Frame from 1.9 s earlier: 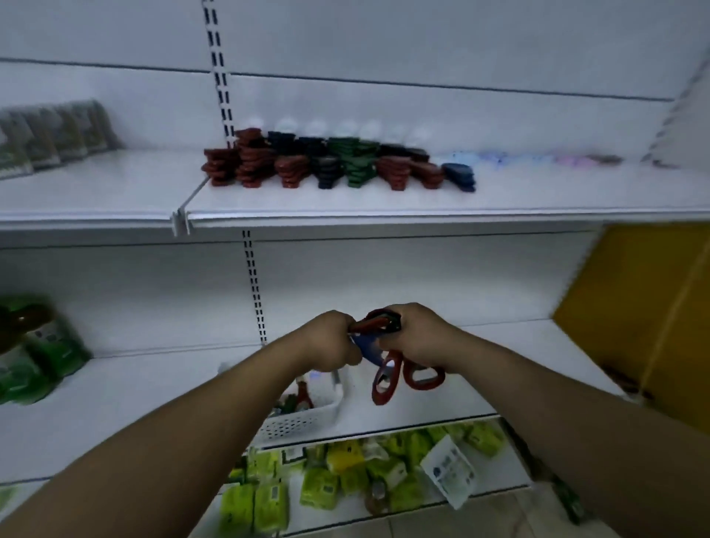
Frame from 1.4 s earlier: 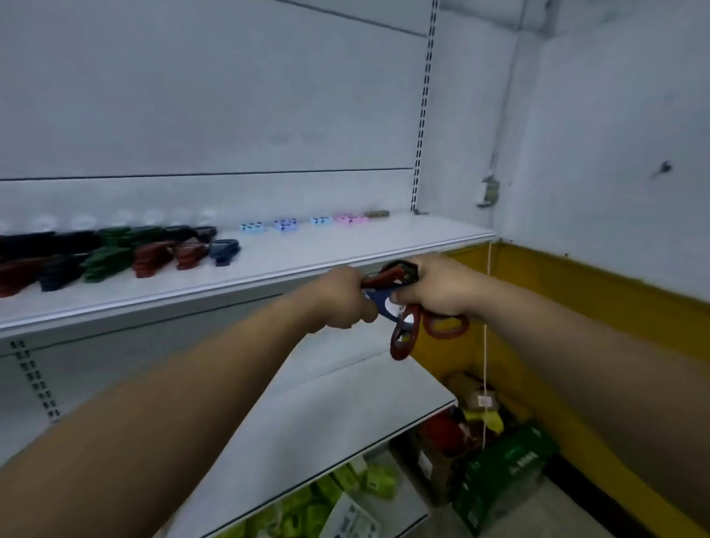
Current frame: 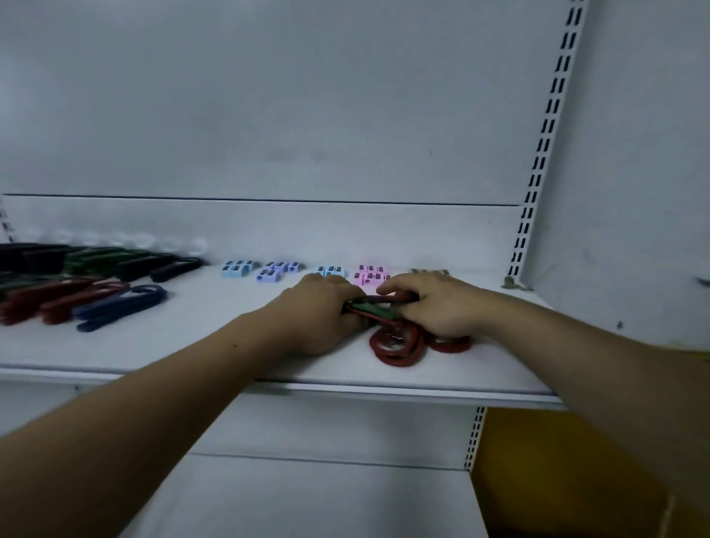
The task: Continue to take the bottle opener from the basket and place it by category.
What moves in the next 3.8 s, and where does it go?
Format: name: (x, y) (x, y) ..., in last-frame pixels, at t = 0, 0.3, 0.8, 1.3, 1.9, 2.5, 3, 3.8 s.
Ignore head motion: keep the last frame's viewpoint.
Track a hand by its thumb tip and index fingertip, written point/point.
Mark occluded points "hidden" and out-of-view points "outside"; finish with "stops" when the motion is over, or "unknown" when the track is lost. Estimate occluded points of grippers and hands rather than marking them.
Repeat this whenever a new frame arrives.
red bottle opener: (375, 315) (373, 322) (355, 315) (342, 311) (335, 261) (324, 270) (340, 262) (336, 277)
red bottle opener: (390, 301) (393, 302) (386, 303) (389, 299) (393, 295) (409, 260) (350, 273) (336, 281)
red bottle opener: (398, 339) (413, 348) (418, 349) (418, 349) (418, 349) (418, 349) (418, 349) (365, 285)
red bottle opener: (398, 346) (405, 353) (378, 353) stops
green bottle opener: (374, 310) (371, 316) (330, 288) (302, 297) hidden hidden hidden hidden
black bottle opener: hidden hidden (378, 307) (370, 303) (400, 310) stops
left hand: (374, 316)/(367, 308) (362, 322)/(363, 304) (323, 303)/(313, 277) (301, 302)/(295, 288) (325, 259)/(327, 265) (305, 272)/(325, 252) (327, 259)/(330, 236) (335, 253)/(345, 254)
right hand: (391, 304)/(372, 288) (405, 330)/(373, 295) (392, 327)/(383, 307) (358, 321)/(353, 300) (380, 270)/(380, 271) (411, 232)/(404, 222) (366, 258)/(363, 251) (386, 279)/(378, 280)

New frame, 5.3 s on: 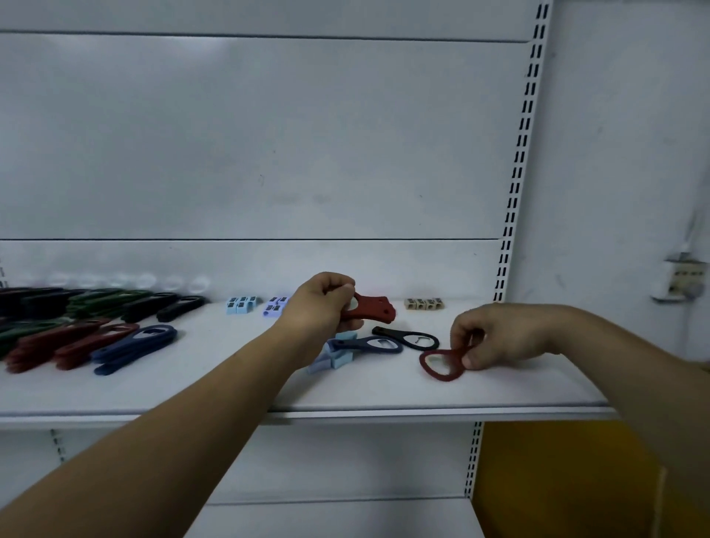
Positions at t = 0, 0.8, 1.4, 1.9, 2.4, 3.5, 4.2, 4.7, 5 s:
red bottle opener: (366, 307) (321, 302) (154, 300) (104, 305) (111, 317) (97, 319) stops
red bottle opener: (367, 310) (322, 306) (136, 306) (75, 311) (81, 323) (65, 326) (59, 328) hidden hidden
red bottle opener: (368, 311) (322, 308) (141, 308) (91, 312) (100, 324) (85, 327) (81, 330) hidden hidden
red bottle opener: (371, 313) (322, 311) (93, 319) (31, 319) (43, 331) (22, 334) (13, 340) hidden hidden
red bottle opener: (450, 361) (323, 315) outside outside outside outside outside hidden hidden
left hand: (347, 289)/(355, 285) (303, 298)/(316, 284) (63, 345)/(70, 327) outside outside outside outside/(7, 355) (133, 363)/(160, 318) (285, 353)/(288, 323)
right hand: (458, 365)/(451, 354) (326, 309)/(320, 292) (139, 317)/(160, 309) (90, 317)/(102, 308) (75, 316)/(108, 318) (55, 333)/(88, 313) (33, 334)/(95, 304) (228, 326)/(269, 301) (339, 335)/(353, 319)

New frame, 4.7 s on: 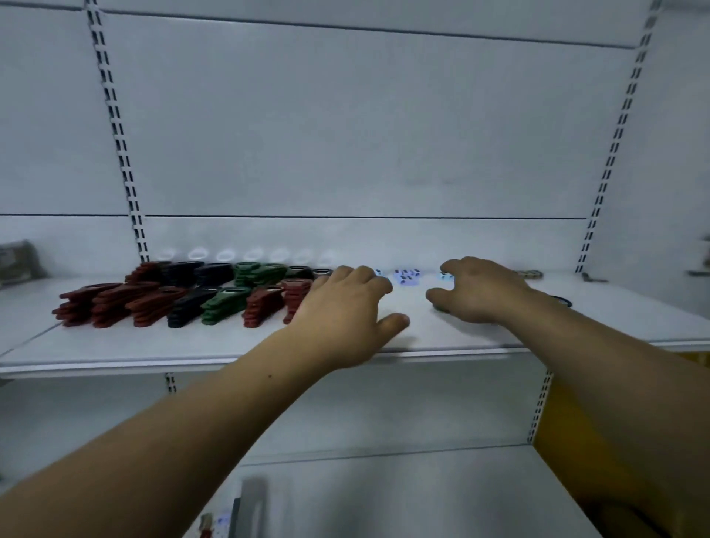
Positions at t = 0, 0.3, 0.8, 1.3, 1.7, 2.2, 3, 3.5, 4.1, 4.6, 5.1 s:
green bottle opener: (460, 299) (460, 299) (476, 298) (492, 307) stops
small light blue sharpeners: (505, 310) (505, 310) (505, 310) (510, 300) (487, 298) (526, 310) (531, 309) (529, 309) (546, 314) stops
left hand: (410, 310)/(395, 278) (474, 308)/(456, 286) (457, 303)/(446, 297) (521, 317)/(511, 299) (482, 300)/(479, 293) (498, 316)/(487, 290) (465, 298)/(466, 297) (512, 310)/(514, 315) (529, 309)/(517, 307) (517, 311)/(522, 306) (526, 311)/(523, 300)
right hand: (426, 287)/(440, 268) (500, 296)/(495, 285) (521, 292)/(500, 284) (499, 307)/(492, 302) (500, 301)/(485, 303) (516, 287)/(493, 274) (518, 299)/(500, 292) (527, 302)/(513, 284) (535, 318)/(524, 314) (550, 314)/(528, 291) (550, 312)/(538, 295)

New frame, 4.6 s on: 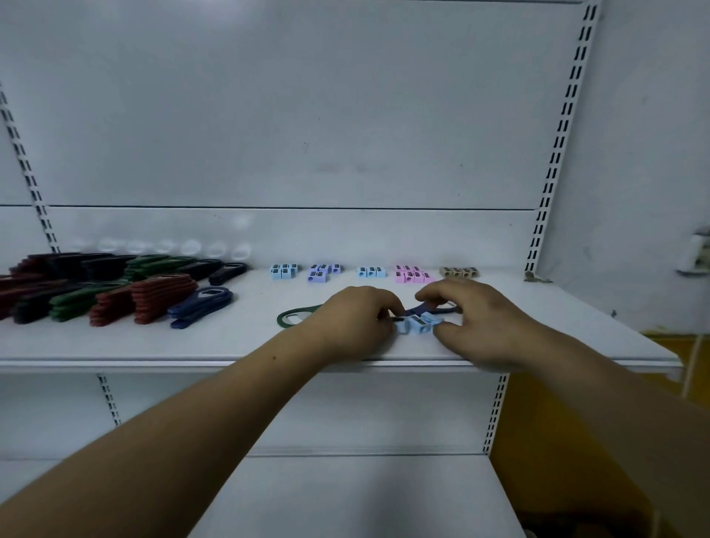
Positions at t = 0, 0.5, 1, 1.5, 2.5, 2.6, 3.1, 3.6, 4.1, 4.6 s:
green bottle opener: (301, 316) (301, 316) (301, 316) hidden hidden hidden (276, 309) (289, 307) (271, 311) (345, 317)
black bottle opener: (472, 299) (472, 299) (472, 299) (472, 299) (472, 299) (472, 299) (472, 299) (472, 299) (472, 299) (451, 294)
small light blue sharpeners: (418, 324) (428, 318) (431, 320) (411, 326) (358, 295) (359, 291) hidden hidden hidden (373, 278)
small purple sharpeners: (343, 315) (343, 315) (343, 315) (352, 318) (317, 318) (317, 316) (310, 317) (343, 314) (312, 283) (319, 285)
left hand: (392, 317)/(407, 310) (399, 318)/(407, 304) (433, 327)/(424, 312) (366, 321)/(368, 304) (330, 316)/(332, 308) (329, 316)/(332, 308) (297, 313)/(309, 297) (298, 314)/(314, 315) (277, 314)/(299, 304) (336, 316)/(365, 308)
right hand: (432, 321)/(412, 294) (438, 318)/(432, 298) (429, 321)/(427, 310) (416, 326)/(402, 303) (362, 292)/(355, 294) (366, 288)/(358, 291) (316, 321)/(304, 308) (347, 307)/(339, 297) (333, 286)/(313, 285) (443, 300)/(435, 297)

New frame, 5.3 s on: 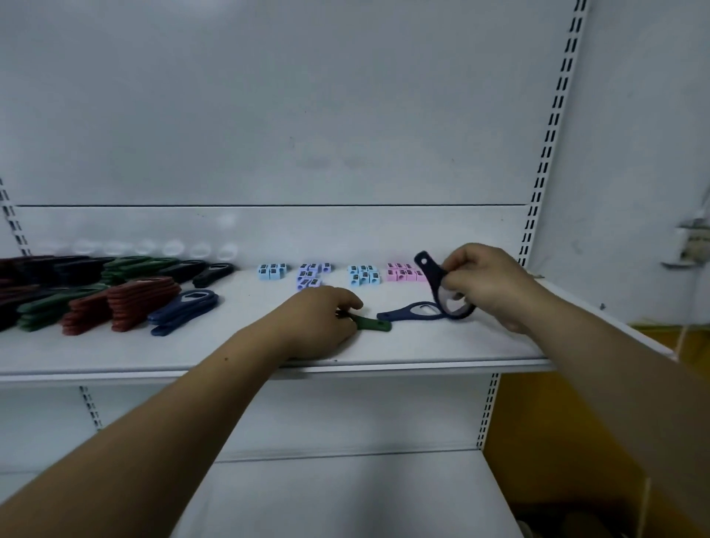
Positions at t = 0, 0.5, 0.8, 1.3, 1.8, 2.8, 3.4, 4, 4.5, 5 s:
green bottle opener: (364, 322) (326, 303) (312, 319) (248, 274) outside (142, 244) (155, 262) (156, 266) (149, 262) (149, 262)
black bottle opener: (444, 286) (400, 293) (370, 317) (327, 279) (158, 247) (171, 264) (174, 264) (181, 264) (188, 265) (188, 265)
left hand: (352, 317)/(365, 300) (320, 289)/(327, 278) (309, 303)/(304, 286) (233, 262)/(238, 243) (7, 221)/(12, 197) (143, 234)/(146, 232) (155, 245)/(168, 246) (159, 252)/(154, 259) (144, 242)/(152, 240) (222, 270)/(239, 253)
right hand: (447, 283)/(438, 267) (401, 289)/(403, 264) (382, 300)/(374, 302) (355, 286)/(335, 277) (171, 254)/(168, 263) (161, 270)/(176, 261) (149, 270)/(155, 262) (154, 271)/(161, 265) (172, 246)/(187, 232) (271, 257)/(292, 242)

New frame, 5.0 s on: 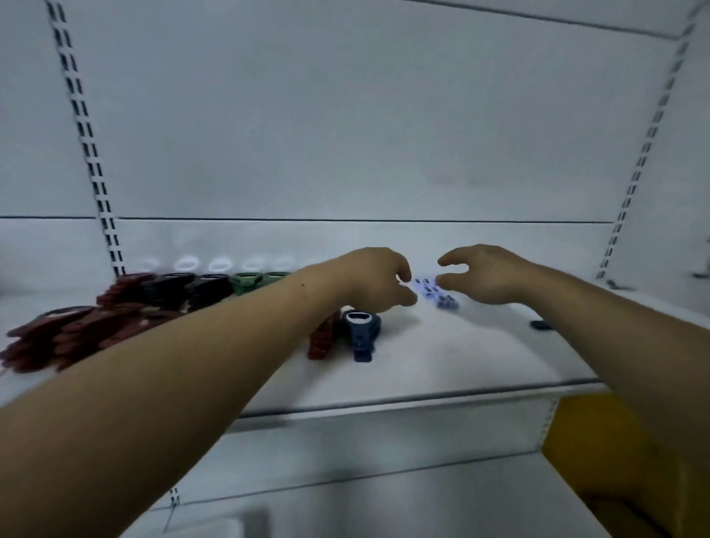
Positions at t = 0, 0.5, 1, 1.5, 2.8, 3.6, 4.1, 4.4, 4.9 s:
blue bottle opener: (541, 325) (566, 325) (517, 347) (442, 346) (367, 337) hidden hidden hidden hidden
left hand: (418, 291)/(411, 273) (579, 340)/(547, 333) (516, 361)/(496, 362) (364, 424)/(313, 378) outside outside outside outside outside
right hand: (435, 275)/(437, 259) (587, 322)/(564, 320) (522, 355)/(490, 332) (448, 351)/(427, 348) outside outside outside outside outside

